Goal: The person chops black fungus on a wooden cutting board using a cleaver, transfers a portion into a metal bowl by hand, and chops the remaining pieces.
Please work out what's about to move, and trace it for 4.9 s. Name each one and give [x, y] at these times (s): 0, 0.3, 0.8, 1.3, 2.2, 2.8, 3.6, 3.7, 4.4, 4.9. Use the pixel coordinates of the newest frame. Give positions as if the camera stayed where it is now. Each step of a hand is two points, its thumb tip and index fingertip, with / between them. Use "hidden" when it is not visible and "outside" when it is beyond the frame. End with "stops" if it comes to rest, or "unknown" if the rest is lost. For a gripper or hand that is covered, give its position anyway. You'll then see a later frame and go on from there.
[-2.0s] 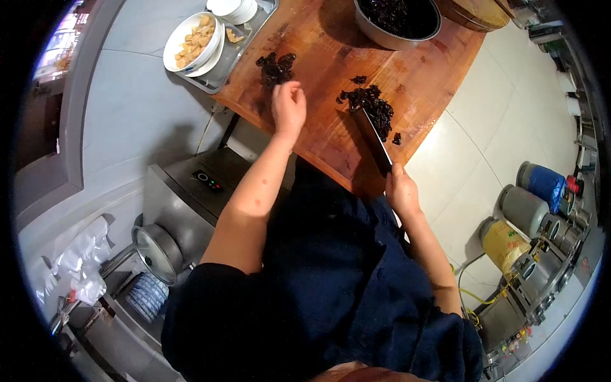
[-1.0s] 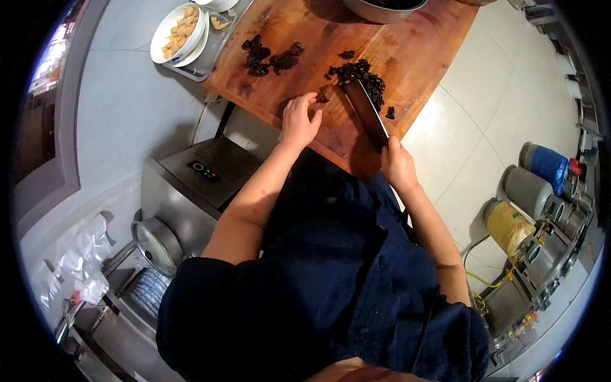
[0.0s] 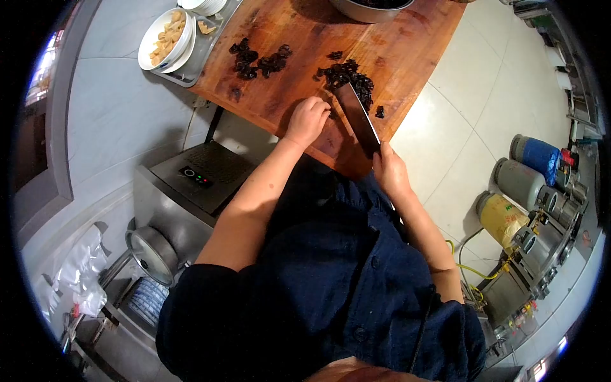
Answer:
cleaver: [359, 118] [352, 123] [347, 110] [354, 112] [355, 110] [339, 114] [318, 128] [328, 119] [353, 109] [349, 123]
black fungus piece: hidden hidden [267, 66] [265, 64] [324, 106] [322, 112] hidden hidden hidden hidden
black fungus piece: hidden hidden hidden hidden [268, 65] [268, 65] [268, 65] [268, 62] [332, 119] [332, 118]
left hand: [328, 111]/[327, 107] [327, 112]/[326, 108] [321, 105]/[319, 100] [271, 57]/[266, 55] [322, 114]/[323, 106] [320, 119]/[317, 109] [274, 83]/[271, 75] [272, 73]/[268, 63] [329, 125]/[327, 121] [326, 128]/[326, 125]
right hand: [377, 154]/[381, 153] [371, 159]/[376, 156] [364, 146]/[368, 142] [376, 146]/[379, 142] [375, 145]/[379, 142] [366, 151]/[366, 142] [350, 157]/[349, 150] [357, 150]/[357, 144] [374, 141]/[379, 138] [378, 154]/[380, 150]

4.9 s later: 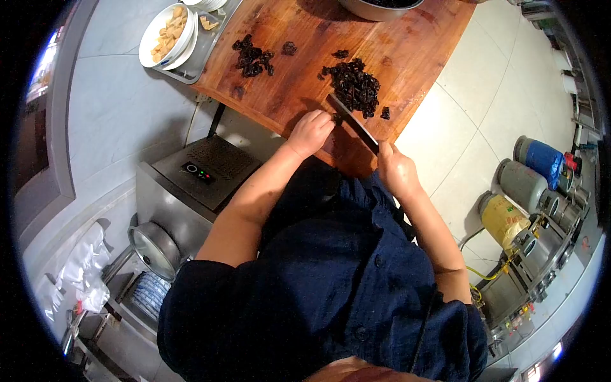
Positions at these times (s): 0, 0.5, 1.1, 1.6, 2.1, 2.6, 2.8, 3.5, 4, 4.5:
cleaver: [354, 124] [352, 131] [348, 115] [361, 106] [359, 108] [359, 133] [368, 121] [355, 139] [365, 122] [365, 118]
black fungus piece: hidden hidden [258, 67] [309, 101] [313, 102] [314, 99] [314, 99] [314, 99] [318, 97] [331, 113]
black fungus piece: hidden hidden hidden hidden [352, 153] [348, 133] [346, 124] [335, 126] hidden hidden
left hand: [330, 128]/[330, 126] [328, 129]/[329, 126] [254, 77]/[252, 67] [304, 88]/[306, 91] [313, 103]/[308, 97] [347, 148]/[350, 145] [339, 127]/[342, 122] [332, 132]/[331, 128] [320, 100]/[315, 90] [328, 122]/[329, 117]
right hand: [382, 156]/[385, 153] [378, 164]/[380, 156] [373, 148]/[375, 145] [381, 140]/[386, 136] [382, 141]/[387, 139] [387, 162]/[389, 157] [389, 153]/[392, 148] [383, 169]/[382, 159] [388, 155]/[389, 149] [388, 152]/[390, 149]

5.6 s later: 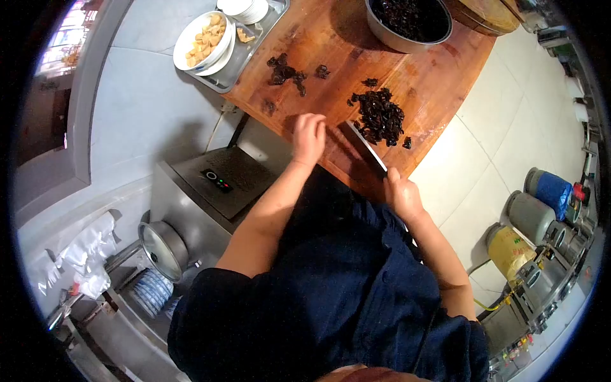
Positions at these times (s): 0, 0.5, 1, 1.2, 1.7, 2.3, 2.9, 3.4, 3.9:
cleaver: [365, 149] [377, 137] [371, 145] [348, 148] [381, 136] [365, 164] [366, 157] [372, 140] [380, 135]
left hand: [323, 122]/[321, 117] [307, 79]/[303, 74] [287, 78]/[289, 69] [288, 72]/[290, 65] [353, 146]/[357, 139] [349, 160]/[348, 159] [350, 154]/[345, 156] [291, 106]/[289, 101] [272, 75]/[270, 73]
right hand: [388, 182]/[390, 178] [399, 170]/[402, 169] [393, 182]/[395, 177] [379, 179]/[377, 171] [398, 169]/[403, 168] [389, 184]/[390, 177] [385, 178]/[386, 163] [392, 172]/[395, 170] [398, 170]/[396, 145]

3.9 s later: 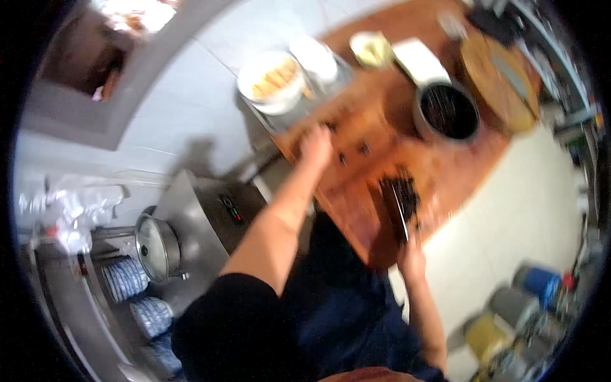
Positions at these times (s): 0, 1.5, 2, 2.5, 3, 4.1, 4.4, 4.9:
cleaver: [398, 214] [394, 215] [383, 208] [378, 210] [404, 223] [344, 205] [364, 216] [374, 216]
black fungus piece: [329, 126] [329, 126] [329, 126] [329, 126] [329, 126] [329, 126] [329, 126] [344, 138]
left hand: [323, 136]/[322, 134] [367, 208]/[370, 202] [364, 211]/[368, 205] [362, 213]/[361, 211] [367, 187]/[369, 180] [407, 221]/[414, 210] [350, 147]/[347, 137] [345, 140]/[343, 137]
right hand: [405, 246]/[409, 225] [404, 246]/[408, 242] [398, 241]/[399, 235] [394, 243]/[396, 236] [407, 253]/[410, 251] [377, 251]/[378, 245] [379, 245]/[383, 242] [388, 250]/[390, 242]

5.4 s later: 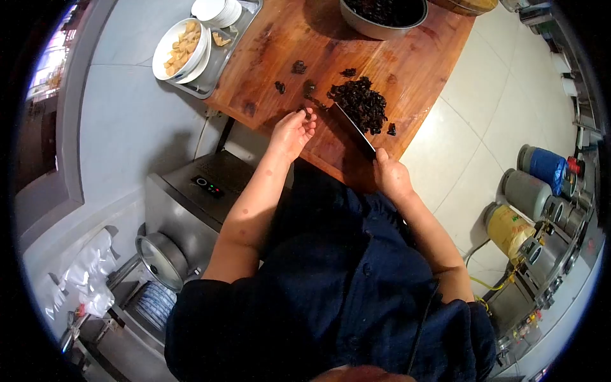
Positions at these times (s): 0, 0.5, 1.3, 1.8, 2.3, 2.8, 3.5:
cleaver: [354, 131] [354, 130] [350, 139] [344, 139] [326, 141] [351, 135] [353, 139]
black fungus piece: [307, 115] [320, 123] [325, 131] [325, 137] hidden hidden hidden
black fungus piece: [309, 87] [309, 87] [309, 87] [309, 87] [309, 87] [327, 88] hidden
left hand: [302, 110]/[308, 110] [318, 126]/[316, 117] [323, 134]/[322, 131] [321, 137]/[320, 135] [289, 103]/[285, 96] [326, 91]/[320, 89] [300, 74]/[297, 60]
right hand: [378, 162]/[380, 159] [379, 163]/[380, 159] [379, 169]/[380, 163] [371, 167]/[373, 162] [356, 168]/[358, 163] [377, 169]/[378, 162] [374, 165]/[374, 158]

